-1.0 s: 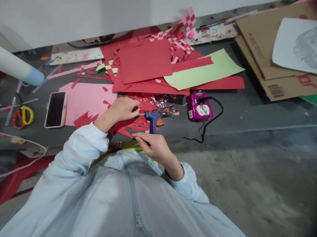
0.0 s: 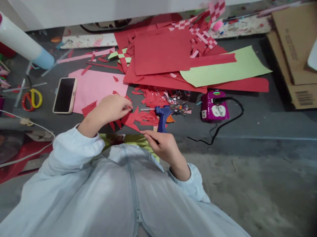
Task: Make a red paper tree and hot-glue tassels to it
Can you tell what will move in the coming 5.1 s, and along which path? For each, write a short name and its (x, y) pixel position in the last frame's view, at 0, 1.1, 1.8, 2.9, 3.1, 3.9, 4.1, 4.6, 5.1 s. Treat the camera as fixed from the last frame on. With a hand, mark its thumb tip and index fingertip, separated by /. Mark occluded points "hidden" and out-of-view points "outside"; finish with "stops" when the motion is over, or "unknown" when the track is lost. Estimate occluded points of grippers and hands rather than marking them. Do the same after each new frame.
small red paper tassel strip: hidden hidden hidden (120, 105) (120, 108) (117, 143) (118, 140) (121, 117) (120, 119)
jagged red paper offcut: (135, 119) (136, 116) (134, 112) stops
left hand: (128, 109)/(130, 109) (127, 120)/(125, 111) (121, 101)/(119, 98) (121, 103)/(117, 104) (121, 111)/(116, 110) (113, 145)/(112, 146) (110, 142)/(110, 144) (111, 131)/(111, 120) (109, 133)/(111, 121)
right hand: (146, 136)/(139, 134) (145, 141)/(140, 139) (146, 139)/(140, 138) (122, 113)/(124, 115) (117, 116)/(124, 122) (120, 144)/(124, 145) (122, 141)/(127, 143) (125, 117)/(127, 121) (124, 119)/(126, 123)

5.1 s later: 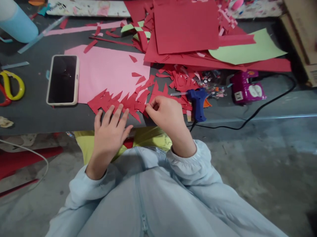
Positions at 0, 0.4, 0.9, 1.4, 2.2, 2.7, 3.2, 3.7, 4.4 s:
blue hot glue gun: (198, 100) (198, 100) (198, 100) (198, 100) (198, 95) (207, 95) (259, 91) (218, 101) (195, 105)
left hand: (129, 125)/(130, 110) (129, 131)/(130, 114) (138, 125)/(137, 112) (139, 124)/(136, 111) (140, 123)/(136, 109) (143, 125)/(143, 112) (142, 124)/(142, 112) (183, 140)/(183, 134) (197, 143)/(182, 139)
right hand: (148, 107)/(151, 112) (145, 109)/(148, 115) (145, 110)/(148, 115) (190, 104)/(188, 113) (192, 105)/(201, 104) (207, 107)/(212, 98) (252, 110)/(247, 96) (222, 123)/(204, 110) (199, 128)/(183, 117)

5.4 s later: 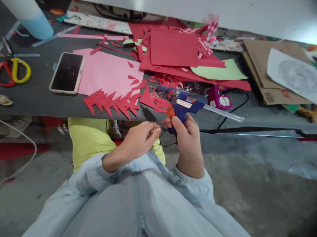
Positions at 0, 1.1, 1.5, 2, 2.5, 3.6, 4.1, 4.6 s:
blue hot glue gun: (182, 104) (174, 111) (157, 112) (155, 112) (156, 112) (163, 110) (161, 98) (155, 93)
left hand: (159, 130)/(158, 133) (124, 100)/(124, 101) (115, 107)/(118, 107) (121, 117)/(125, 115) (121, 117)/(125, 115) (122, 117)/(125, 116) (131, 120)/(133, 116) (129, 119)/(131, 114)
right hand: (173, 116)/(175, 123) (165, 121)/(163, 125) (151, 124)/(155, 134) (149, 125)/(156, 138) (149, 124)/(156, 139) (153, 123)/(153, 129) (138, 117)/(145, 109) (142, 110)/(144, 113)

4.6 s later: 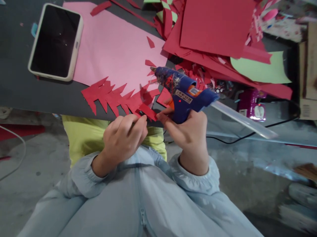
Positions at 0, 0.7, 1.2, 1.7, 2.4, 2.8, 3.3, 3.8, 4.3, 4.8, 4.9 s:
blue hot glue gun: (184, 93) (168, 91) (167, 90) (186, 92) (191, 98) (191, 99) (193, 102) (191, 104) stops
small red paper tassel strip: (148, 113) (148, 110) (149, 109) (151, 108) (151, 108) (152, 108) (152, 107) (152, 107) (153, 109) (156, 113) (157, 112)
left hand: (142, 124)/(146, 119) (146, 119)/(142, 107) (145, 118)/(143, 107) (145, 122)/(147, 110) (151, 121)/(146, 106) (150, 120)/(147, 106) (136, 116)/(140, 112) (143, 115)/(144, 113) (143, 119)/(150, 114) (150, 124)/(154, 120) (148, 122)/(154, 117)
right hand: (160, 113)/(162, 117) (157, 109)/(158, 103) (155, 107)/(159, 99) (165, 106)/(167, 108) (171, 112)/(173, 119) (172, 113)/(173, 118) (174, 115)/(175, 117) (172, 118)/(174, 117) (174, 119)/(175, 118) (173, 120)/(172, 115) (173, 120)/(172, 116)

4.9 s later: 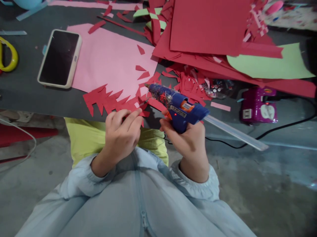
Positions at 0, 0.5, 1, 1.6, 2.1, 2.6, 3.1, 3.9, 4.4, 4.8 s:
blue hot glue gun: (179, 107) (179, 108) (179, 109) (181, 110) (187, 117) (175, 115) (151, 106) (169, 101) (157, 106) (179, 100)
red paper tree cutout: (111, 103) (112, 102) (112, 103) (111, 102) (114, 112) (111, 118) (112, 115) (108, 117) (106, 116) (99, 95)
small red paper tassel strip: (145, 114) (144, 114) (144, 114) (143, 114) (142, 122) (142, 123) (136, 124) (141, 125) (139, 124) (142, 126)
left hand: (137, 124)/(143, 119) (133, 121)/(138, 116) (138, 124)/(142, 121) (126, 121)/(132, 117) (127, 130)/(134, 125) (122, 137)/(128, 136) (120, 130)/(123, 129) (116, 134)/(121, 134) (114, 131)/(118, 132) (95, 98)/(94, 95)
right hand: (161, 121)/(161, 117) (161, 122)/(162, 117) (161, 122)/(165, 125) (163, 123)/(164, 120) (166, 128)/(165, 121) (151, 131)/(155, 124) (130, 129)/(130, 114) (143, 119)/(148, 115) (141, 123)/(142, 117) (155, 117)/(162, 111)

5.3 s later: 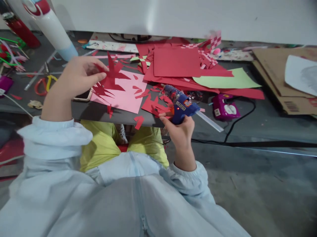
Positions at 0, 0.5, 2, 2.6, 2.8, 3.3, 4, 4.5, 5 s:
blue hot glue gun: (181, 105) (191, 106) (185, 109) (186, 110) (187, 110) (198, 111) (200, 111) (201, 112) (207, 107)
red paper tree cutout: (110, 80) (105, 76) (121, 99) stops
small red paper tassel strip: (139, 122) (139, 122) (139, 122) (140, 120) (141, 120) (156, 116) hidden hidden hidden
jagged red paper offcut: (152, 106) (152, 106) (152, 106) (152, 106) (152, 106) (152, 106) (152, 106) (160, 104) (154, 86)
left hand: (106, 74)/(106, 73) (100, 67)/(97, 65) (133, 123)/(137, 120) (140, 128)/(140, 124) (137, 127)/(139, 127) (153, 120)/(152, 121) (146, 110)/(151, 104) (152, 103)/(147, 105) (149, 83)/(146, 97)
right hand: (161, 116)/(167, 109) (168, 117)/(174, 111) (164, 120)/(169, 119) (165, 121)/(169, 119) (166, 121)/(170, 119) (174, 121)/(180, 117) (175, 121)/(181, 115) (176, 121)/(183, 115) (180, 115)/(188, 112)

